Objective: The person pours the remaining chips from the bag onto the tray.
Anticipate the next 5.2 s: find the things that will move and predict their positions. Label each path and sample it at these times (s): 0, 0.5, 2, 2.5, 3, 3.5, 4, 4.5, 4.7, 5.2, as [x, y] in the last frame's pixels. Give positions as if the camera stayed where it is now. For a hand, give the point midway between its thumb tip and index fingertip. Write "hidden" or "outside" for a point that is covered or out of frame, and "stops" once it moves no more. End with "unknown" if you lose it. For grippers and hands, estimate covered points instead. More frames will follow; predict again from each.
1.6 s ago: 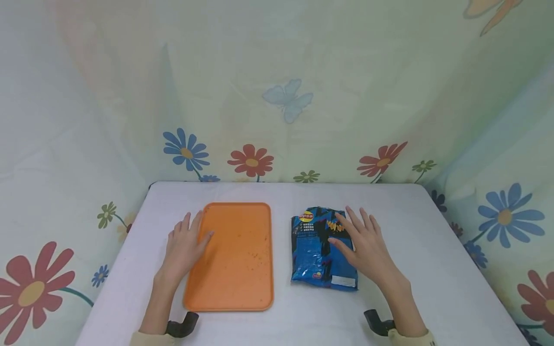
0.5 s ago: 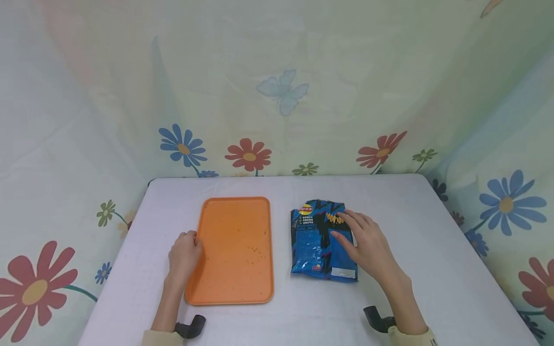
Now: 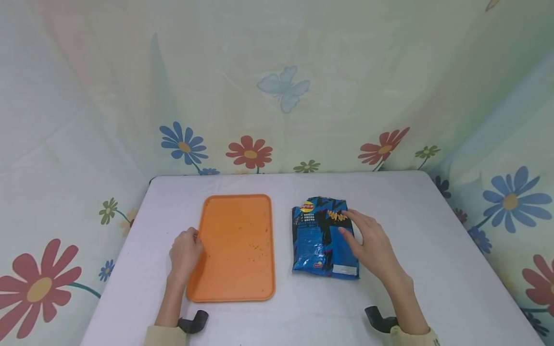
blue chip bag: [324, 238] [324, 238] [323, 236] [322, 237] [323, 232] [322, 225] [319, 219] [312, 214] [310, 212] [300, 213]
right hand: [354, 223] [367, 228] [352, 246] [352, 247] [354, 241] [353, 237] [349, 233] [343, 229] [341, 228] [331, 229]

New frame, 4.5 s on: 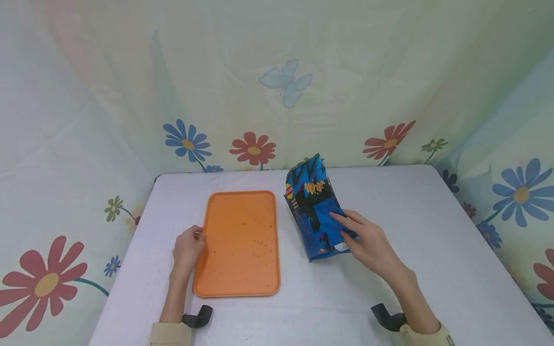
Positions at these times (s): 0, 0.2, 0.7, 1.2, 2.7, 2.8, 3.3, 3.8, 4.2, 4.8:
blue chip bag: [316, 210] [314, 208] [304, 208] [288, 213] [271, 220] [266, 220] stops
right hand: [348, 225] [346, 223] [336, 224] [323, 226] [301, 228] [298, 229] [297, 232] [295, 230] stops

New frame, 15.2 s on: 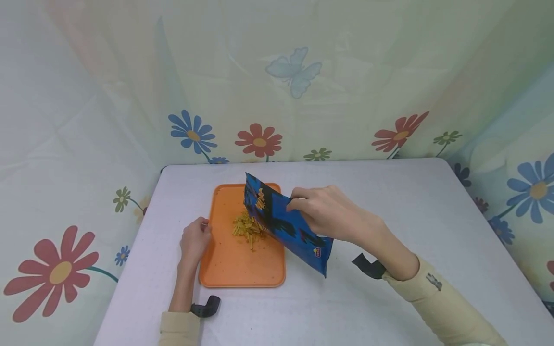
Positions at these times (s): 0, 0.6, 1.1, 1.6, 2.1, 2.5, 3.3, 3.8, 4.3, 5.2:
blue chip bag: [286, 222] [286, 216] [297, 212] [326, 208] [353, 207] [364, 206] [367, 208] [363, 208] [356, 209] [351, 210]
right hand: [305, 213] [312, 216] [328, 217] [353, 214] [379, 212] [389, 212] [393, 211] [387, 210] [376, 211] [367, 217]

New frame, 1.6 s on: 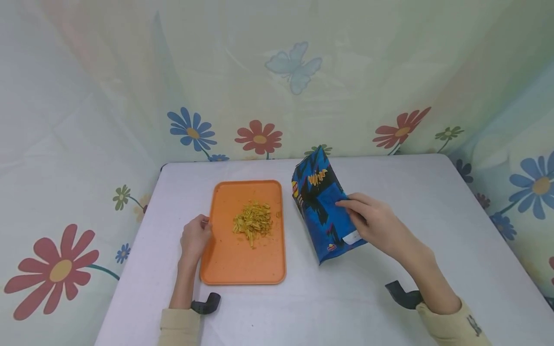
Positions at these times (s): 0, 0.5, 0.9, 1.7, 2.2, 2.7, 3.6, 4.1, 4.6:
blue chip bag: [326, 206] [353, 204] [365, 204] [368, 206] [363, 206] [357, 207] [351, 207] [343, 210] [333, 212]
right hand: [354, 211] [380, 209] [390, 209] [394, 208] [388, 207] [377, 209] [368, 214] [349, 222] [332, 232]

